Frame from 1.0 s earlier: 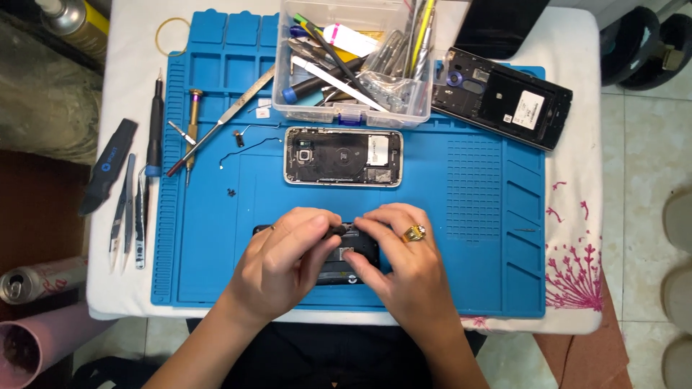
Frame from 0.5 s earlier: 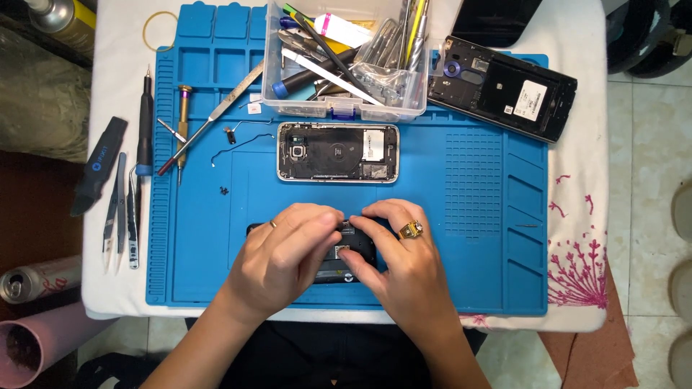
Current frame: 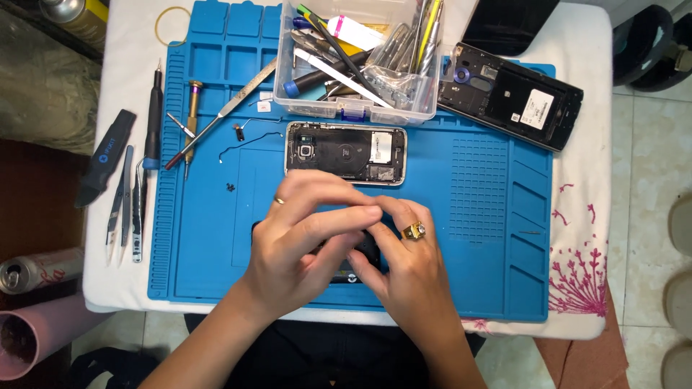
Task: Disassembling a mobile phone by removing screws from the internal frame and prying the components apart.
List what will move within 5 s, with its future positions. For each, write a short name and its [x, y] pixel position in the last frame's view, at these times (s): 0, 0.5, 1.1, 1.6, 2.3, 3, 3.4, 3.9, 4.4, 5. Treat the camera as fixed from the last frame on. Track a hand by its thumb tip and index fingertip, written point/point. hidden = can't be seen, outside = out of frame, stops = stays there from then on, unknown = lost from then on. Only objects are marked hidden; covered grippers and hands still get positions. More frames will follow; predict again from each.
black precision screwdriver with silver rings: hidden hidden hidden hidden [132, 172] [143, 173] [146, 174] [179, 192] [311, 218] [311, 217]
left hand: [356, 226]/[371, 211] [358, 223]/[371, 210] [366, 233]/[381, 216] [317, 222]/[324, 201] [135, 171]/[69, 140] [143, 170]/[89, 137] [144, 169]/[87, 138] [184, 194]/[116, 161] [307, 220]/[279, 175] [309, 221]/[284, 177]
right hand: [349, 248]/[356, 213] [349, 248]/[355, 209] [349, 249]/[357, 212] [348, 249]/[354, 221] [345, 248]/[352, 224] [347, 248]/[353, 226] [345, 249]/[353, 225] [350, 246]/[354, 219] [352, 247]/[360, 232] [356, 244]/[366, 244]

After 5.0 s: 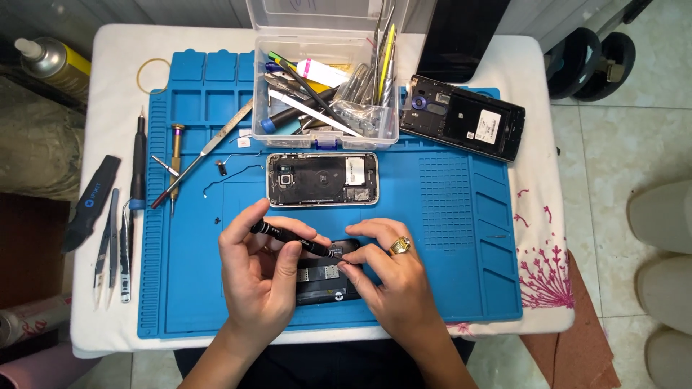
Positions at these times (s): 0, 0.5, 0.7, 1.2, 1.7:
black precision screwdriver with silver rings: [295, 240] [296, 240] [296, 240] [298, 241] [312, 241]
left hand: [294, 244]/[267, 206] [294, 243]/[268, 205] [295, 244]/[267, 204] [298, 244]/[269, 206] [317, 252]/[296, 214]
right hand: [340, 263]/[350, 262] [340, 262]/[349, 261] [339, 262]/[350, 262] [341, 263]/[352, 262] [369, 240]/[373, 241]

